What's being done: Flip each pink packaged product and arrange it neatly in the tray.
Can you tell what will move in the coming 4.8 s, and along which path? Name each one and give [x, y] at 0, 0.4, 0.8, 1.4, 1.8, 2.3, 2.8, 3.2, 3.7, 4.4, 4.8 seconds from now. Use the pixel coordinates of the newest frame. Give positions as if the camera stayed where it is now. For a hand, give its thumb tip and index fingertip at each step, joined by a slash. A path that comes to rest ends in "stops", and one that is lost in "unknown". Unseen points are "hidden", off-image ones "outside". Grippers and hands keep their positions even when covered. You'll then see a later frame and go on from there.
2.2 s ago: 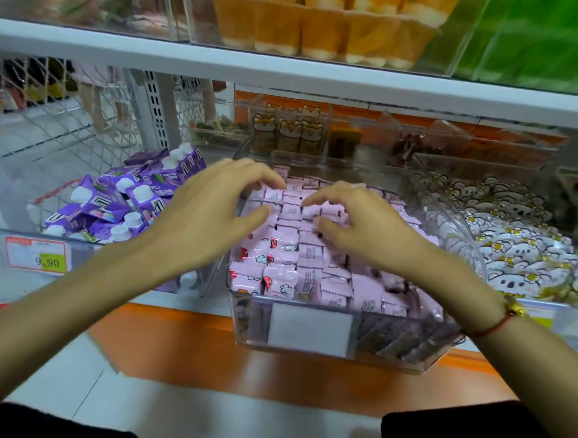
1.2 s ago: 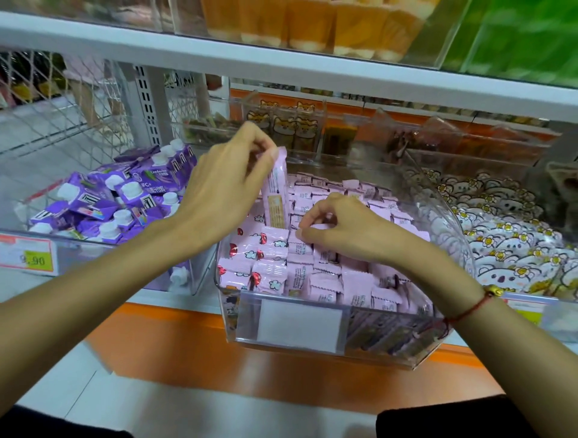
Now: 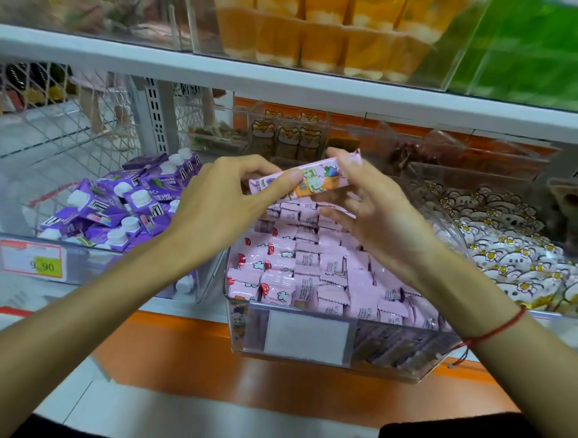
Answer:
pink wrapped snack bar: [305, 178] [355, 185] [313, 209] [282, 238] [283, 236] [284, 233] [284, 233] [284, 233] [284, 233] [284, 233] hidden
pink wrapped snack bar: hidden hidden hidden hidden hidden [261, 213] [264, 219] [291, 156] [269, 189] [283, 188] [263, 222]
left hand: [300, 170]/[290, 179] [287, 218]/[300, 222] [267, 216]/[265, 227] [252, 217]/[256, 204] [247, 208]/[256, 195] [250, 209]/[256, 197] [248, 211]/[254, 197] [262, 205]/[242, 156] [245, 166]/[251, 189] [252, 215]/[254, 207] [252, 216]/[253, 211]
right hand: [338, 157]/[317, 159] [369, 176]/[364, 181] [314, 206]/[329, 186] [292, 232]/[272, 227] [255, 264]/[249, 223] [275, 201]/[269, 206] [270, 212]/[267, 218] [338, 132]/[327, 133] [298, 149]/[292, 148] [287, 181]/[307, 167] [264, 211]/[267, 221]

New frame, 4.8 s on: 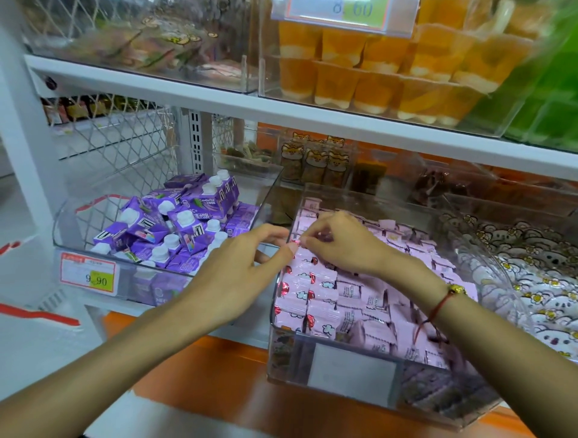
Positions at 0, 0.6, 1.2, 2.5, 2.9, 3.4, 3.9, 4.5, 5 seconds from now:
pink wrapped snack bar: hidden [327, 244] [329, 243] [318, 227] [385, 196] [369, 220] [329, 244] [327, 251] [327, 251]
left hand: [298, 246]/[298, 241] [295, 245]/[298, 239] [296, 245]/[299, 239] [293, 196]/[296, 213] [310, 203]/[322, 198] [321, 233]/[293, 236] [295, 237]/[302, 209] [294, 249]/[301, 235] [293, 246]/[296, 226]
right hand: [301, 237]/[303, 247] [319, 243]/[323, 240] [319, 246]/[326, 249] [350, 187]/[344, 176] [365, 203]/[369, 192] [367, 209]/[390, 200] [333, 246]/[316, 234] [317, 241]/[312, 241] [317, 219]/[316, 224]

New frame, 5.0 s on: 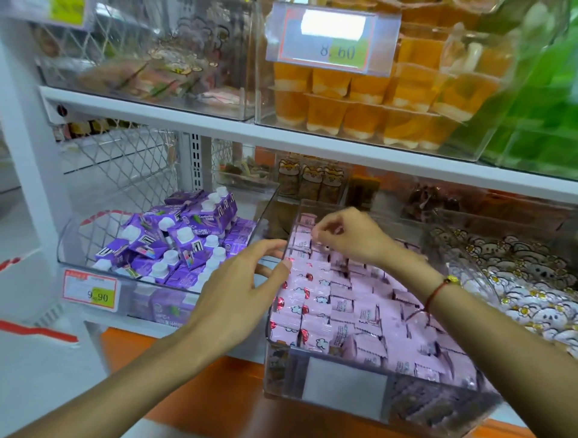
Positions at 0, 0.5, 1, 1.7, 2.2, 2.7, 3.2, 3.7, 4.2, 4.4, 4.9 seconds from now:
pink wrapped snack bar: [302, 243] [301, 239] [321, 233] [316, 236] [311, 232] [297, 252] [297, 252] hidden hidden hidden hidden
pink wrapped snack bar: hidden hidden hidden hidden hidden [319, 250] [326, 242] [320, 247] [284, 256] [337, 217] [322, 252]
left hand: [287, 262]/[291, 243] [289, 262]/[296, 248] [313, 271]/[307, 212] [279, 218]/[300, 225] [290, 262]/[297, 246] [293, 263]/[295, 247] [292, 263]/[296, 249] [314, 277]/[318, 225] [285, 226]/[273, 251] [274, 213]/[275, 214] [285, 264]/[295, 251]
right hand: [311, 234]/[310, 239] [302, 225]/[302, 229] [355, 221]/[341, 220] [307, 249]/[307, 219] [305, 234]/[312, 210] [317, 237]/[314, 234] [333, 225]/[329, 227] [357, 227]/[348, 229] [284, 267]/[278, 223] [328, 221]/[337, 203] [322, 254]/[324, 231]

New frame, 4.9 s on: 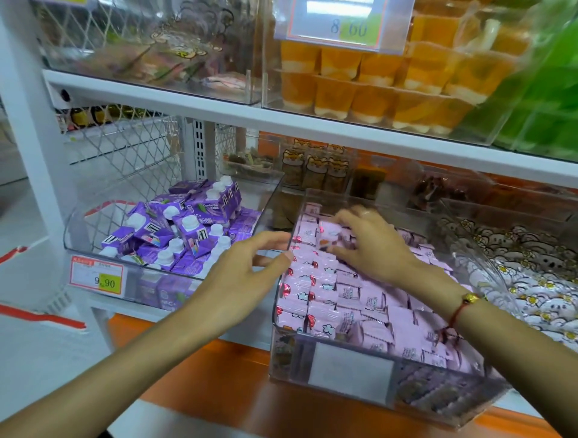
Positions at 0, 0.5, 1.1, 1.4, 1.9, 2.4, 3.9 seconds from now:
pink wrapped snack bar: [307, 229] [307, 229] [307, 229] [308, 226] [338, 197] [305, 228] [307, 228]
left hand: [292, 252]/[302, 238] [293, 252]/[301, 236] [291, 252]/[297, 236] [292, 251]/[299, 233] [297, 244]/[285, 201] [273, 203]/[289, 225] [299, 255]/[298, 238]
right hand: [327, 243]/[330, 221] [326, 211]/[319, 208] [306, 235]/[308, 231] [302, 234]/[312, 228] [372, 176]/[371, 177] [354, 194]/[351, 196] [326, 233]/[327, 234]

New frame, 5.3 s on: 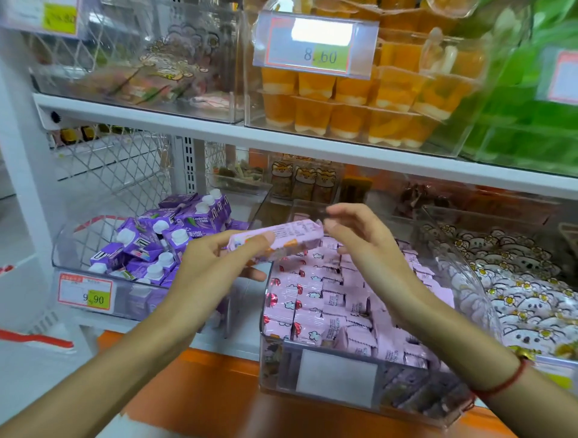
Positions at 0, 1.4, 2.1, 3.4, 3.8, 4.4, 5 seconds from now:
pink wrapped snack bar: [275, 239] [314, 244] hidden hidden hidden hidden hidden
pink wrapped snack bar: [295, 229] [295, 229] [297, 228] [303, 265] [318, 210] [292, 213] [292, 213]
left hand: [267, 233]/[269, 234] [270, 259]/[284, 248] [269, 262]/[283, 248] [287, 220]/[280, 230] [279, 261]/[284, 243] [281, 262]/[285, 250] [280, 263]/[284, 250]
right hand: [324, 222]/[321, 209] [306, 255]/[301, 235] [296, 225]/[299, 224] [292, 255]/[294, 227] [320, 204]/[334, 191] [318, 216]/[306, 215] [314, 222]/[315, 223]

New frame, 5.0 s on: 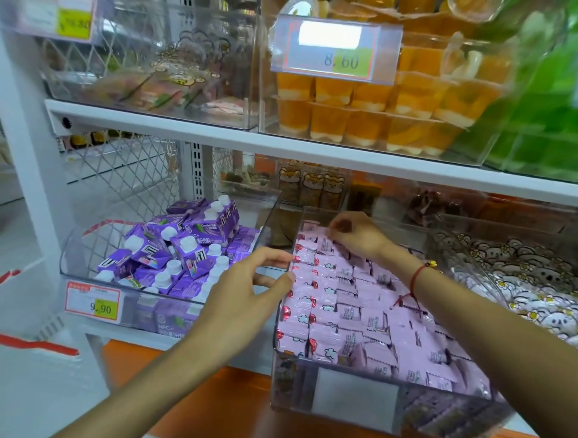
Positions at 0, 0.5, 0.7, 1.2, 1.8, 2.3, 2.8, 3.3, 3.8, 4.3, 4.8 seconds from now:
pink wrapped snack bar: [310, 228] [310, 228] [310, 228] [310, 228] [310, 228] [310, 228] [331, 220] [310, 233] [300, 243] stops
pink wrapped snack bar: [328, 236] [329, 233] [327, 229] [347, 215] [306, 258] [381, 252] [374, 224] [336, 218] hidden hidden hidden
left hand: [294, 275]/[298, 261] [294, 273]/[298, 260] [294, 272]/[298, 259] [294, 272]/[298, 258] [317, 255]/[304, 253] [307, 213]/[316, 207] [339, 228]/[346, 201] [308, 217]/[316, 209] [294, 275]/[303, 240] [280, 272]/[292, 239] [290, 258]/[289, 241]
right hand: [325, 230]/[326, 231] [321, 234]/[331, 219] [324, 232]/[328, 212] [361, 203]/[353, 198] [331, 271]/[340, 209] [364, 253]/[372, 246] [363, 226]/[381, 222] [326, 224]/[338, 203] [312, 247]/[306, 235] [306, 231]/[303, 248] [300, 232]/[306, 225]

